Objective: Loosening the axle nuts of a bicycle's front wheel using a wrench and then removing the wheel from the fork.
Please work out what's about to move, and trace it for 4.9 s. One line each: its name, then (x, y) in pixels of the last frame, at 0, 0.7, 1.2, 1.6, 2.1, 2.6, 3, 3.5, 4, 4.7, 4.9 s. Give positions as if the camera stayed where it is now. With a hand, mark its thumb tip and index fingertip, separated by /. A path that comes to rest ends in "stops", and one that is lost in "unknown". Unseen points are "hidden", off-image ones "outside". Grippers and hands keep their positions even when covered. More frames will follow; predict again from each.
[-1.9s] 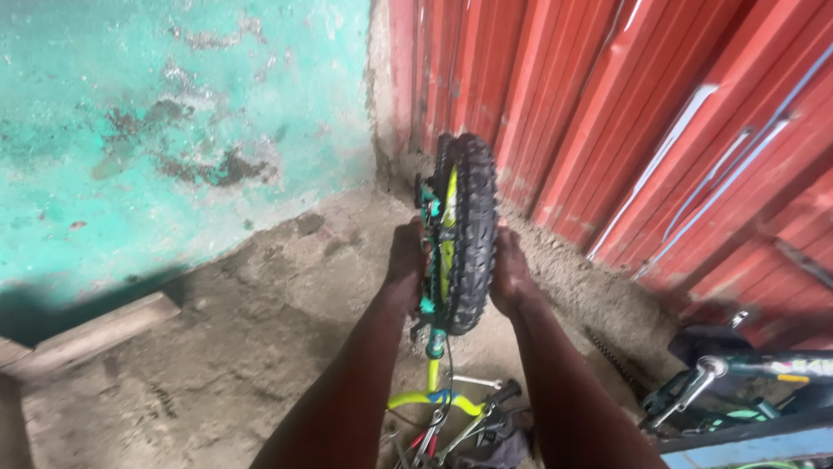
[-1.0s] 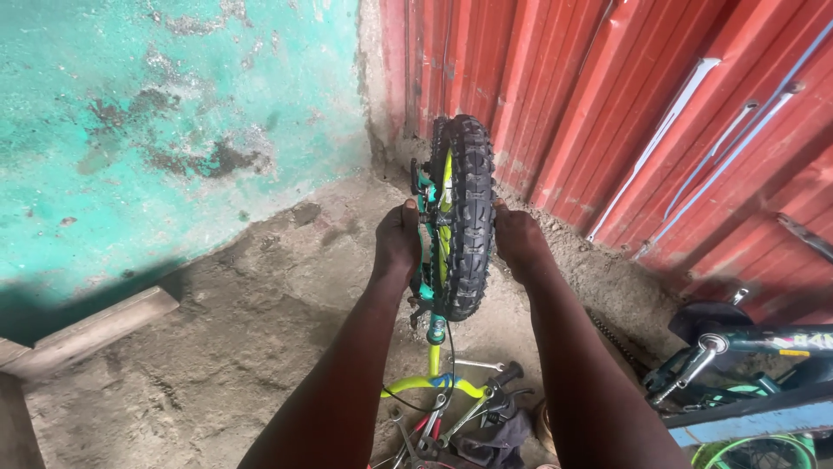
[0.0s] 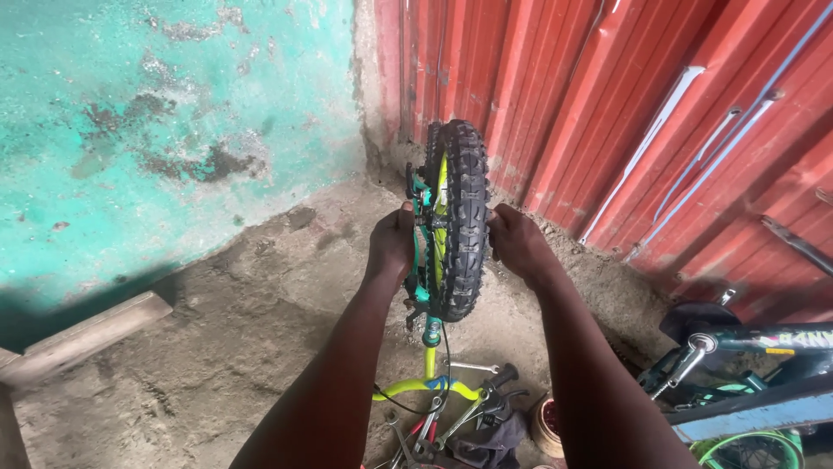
long silver ring wrench: hidden (423, 427) (423, 427) (423, 427) (423, 427) (423, 427) (396, 365) (402, 376) (462, 273) (528, 231) (520, 222)
small open-ended wrench: (401, 440) (401, 440) (401, 440) (401, 440) (390, 405) (393, 402) (384, 399) (370, 390) (378, 410) outside outside
left hand: (407, 206)/(420, 223) (407, 208)/(407, 228) (365, 316)/(376, 319) (374, 394)/(375, 401) (402, 426)/(403, 417) (412, 454)/(412, 453) (396, 447)/(397, 449) (399, 425)/(391, 410) (385, 336)/(400, 345) (435, 215)/(437, 207) (427, 198)/(437, 206)
right hand: (489, 217)/(486, 240) (503, 227)/(495, 230) (528, 296)/(512, 283) (468, 366)/(459, 377) (420, 434)/(418, 425) (438, 428)/(433, 420) (431, 378)/(436, 369) (429, 386)/(438, 382) (497, 285)/(491, 278) (510, 236)/(508, 213) (508, 225)/(500, 202)

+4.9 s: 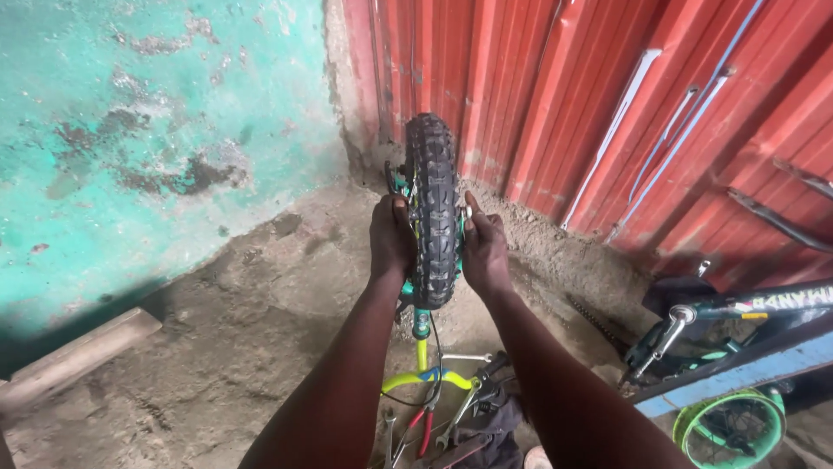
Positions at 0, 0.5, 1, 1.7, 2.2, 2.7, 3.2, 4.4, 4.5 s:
long silver ring wrench: (469, 216) (466, 212) (475, 207) (464, 222) (464, 227) (466, 229) (469, 225) (470, 240) (470, 241)
right hand: (473, 218)/(466, 198) (458, 235)/(477, 204) (488, 207)/(474, 211) (468, 229)/(453, 239) (465, 239)/(451, 271) (468, 276)/(480, 239) (483, 231)/(462, 268) (472, 268)/(469, 251) (463, 241)/(455, 259)

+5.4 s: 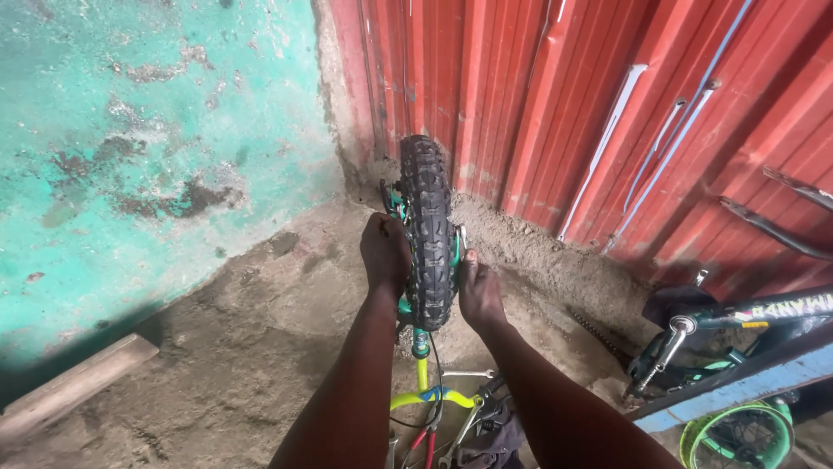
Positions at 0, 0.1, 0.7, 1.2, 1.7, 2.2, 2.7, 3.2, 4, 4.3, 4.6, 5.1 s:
long silver ring wrench: (465, 248) (465, 246) (465, 254) (491, 245) (400, 259) (341, 347) (374, 262) (375, 243) (383, 240) (380, 240) (381, 252) (382, 253)
left hand: (390, 221)/(397, 232) (388, 221)/(396, 236) (376, 223)/(393, 236) (375, 217)/(389, 234) (371, 238)/(401, 238) (309, 291)/(329, 295) (372, 247)/(387, 249) (378, 229)/(389, 235) (374, 231)/(390, 218) (376, 239)/(386, 227) (381, 258)/(383, 238) (381, 274)/(380, 252)
right hand: (471, 253)/(454, 294) (468, 252)/(452, 293) (462, 287)/(465, 299) (483, 262)/(469, 286) (443, 251)/(454, 248) (482, 248)/(478, 271) (459, 245)/(446, 250) (419, 249)/(437, 230) (430, 238)/(441, 223) (446, 227)/(441, 223) (455, 225)/(446, 224) (447, 217)/(444, 224)

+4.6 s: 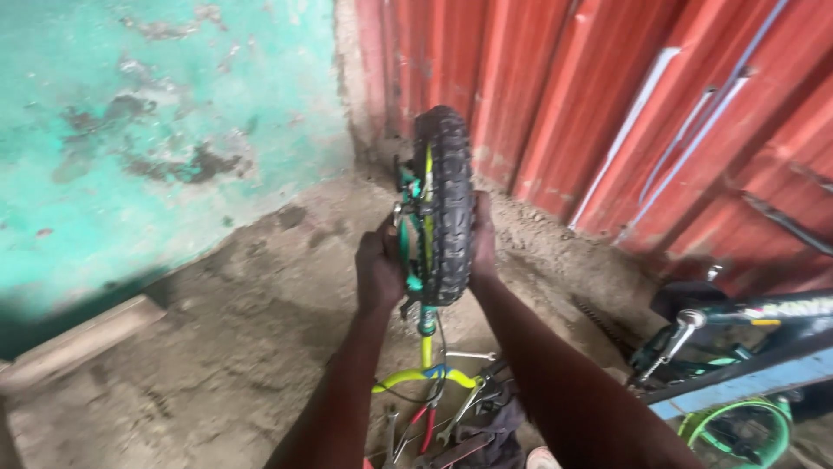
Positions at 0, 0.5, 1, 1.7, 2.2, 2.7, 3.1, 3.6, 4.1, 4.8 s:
long silver ring wrench: (396, 224) (397, 225) (389, 200) (375, 174) (388, 185) (402, 185) (391, 257) (397, 254) (395, 242) (399, 168)
left hand: (396, 230)/(398, 210) (396, 246)/(394, 224) (378, 199)/(398, 200) (326, 76)/(353, 114) (364, 70)/(375, 104) (391, 63)/(396, 89) (369, 267)/(379, 269) (356, 269)/(388, 268) (355, 262)/(382, 261) (392, 87)/(402, 107)
right hand: (472, 201)/(462, 199) (464, 192)/(461, 198) (459, 206)/(459, 208) (459, 208)/(459, 193) (461, 208)/(458, 194) (469, 202)/(461, 200) (467, 204)/(466, 214) (457, 205)/(458, 213) (459, 202)/(463, 211) (448, 214)/(451, 217)

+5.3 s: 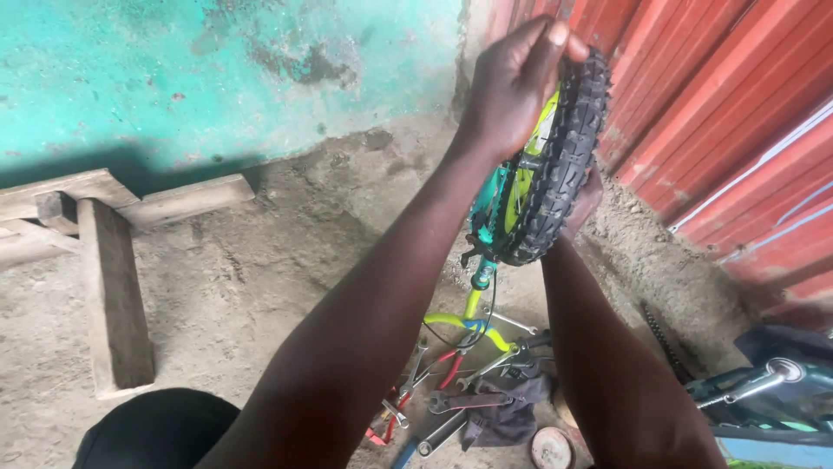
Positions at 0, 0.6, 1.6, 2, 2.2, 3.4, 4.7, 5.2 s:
long silver ring wrench: hidden hidden hidden hidden (496, 167) (468, 147) (490, 186) (502, 171)
left hand: (559, 25)/(583, 52) (575, 58)/(542, 113) (583, 100)/(549, 147) (572, 142)/(553, 172) (575, 7)/(571, 104) (482, 142)/(483, 149) (475, 194)/(480, 174) (488, 201)/(487, 175)
right hand: (557, 173)/(557, 174) (573, 160)/(555, 172) (582, 165)/(557, 185) (593, 164)/(558, 177) (581, 168)/(544, 186) (583, 169)/(544, 189) stops

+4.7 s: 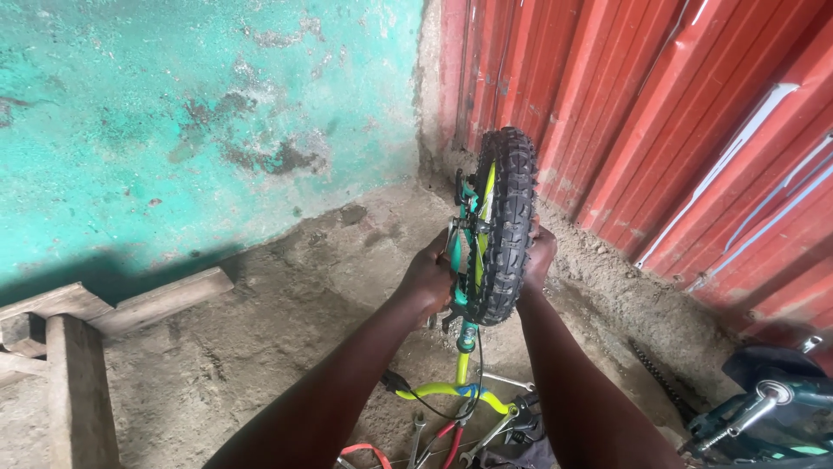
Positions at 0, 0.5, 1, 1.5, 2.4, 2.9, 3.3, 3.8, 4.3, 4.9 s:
teal and yellow child's bicycle: (475, 276) (475, 276) (475, 276) (475, 276) (475, 276) (475, 276) (475, 276) (475, 276) (483, 284) (495, 289)
front wheel with knobby black tire: (504, 227) (504, 227) (504, 227) (504, 227) (504, 227) (504, 227) (504, 227) (504, 227) (517, 237) (520, 304)
long silver ring wrench: (446, 254) (453, 241) (467, 242) (461, 247) (405, 248) (430, 401) outside stops
left hand: (442, 254)/(445, 234) (455, 259)/(452, 234) (463, 268)/(456, 237) (474, 275)/(463, 237) (405, 231)/(423, 233) (438, 353)/(443, 354) (447, 372)/(445, 372) (464, 232)/(470, 240) (475, 231)/(477, 240) (434, 290)/(467, 317)
right hand: (535, 218)/(509, 245) (532, 217)/(507, 244) (535, 214)/(509, 244) (536, 222)/(511, 246) (560, 224)/(529, 242) (514, 350)/(532, 351) (547, 313)/(536, 324) (582, 224)/(554, 214) (499, 264)/(534, 241) (473, 411)/(522, 348)

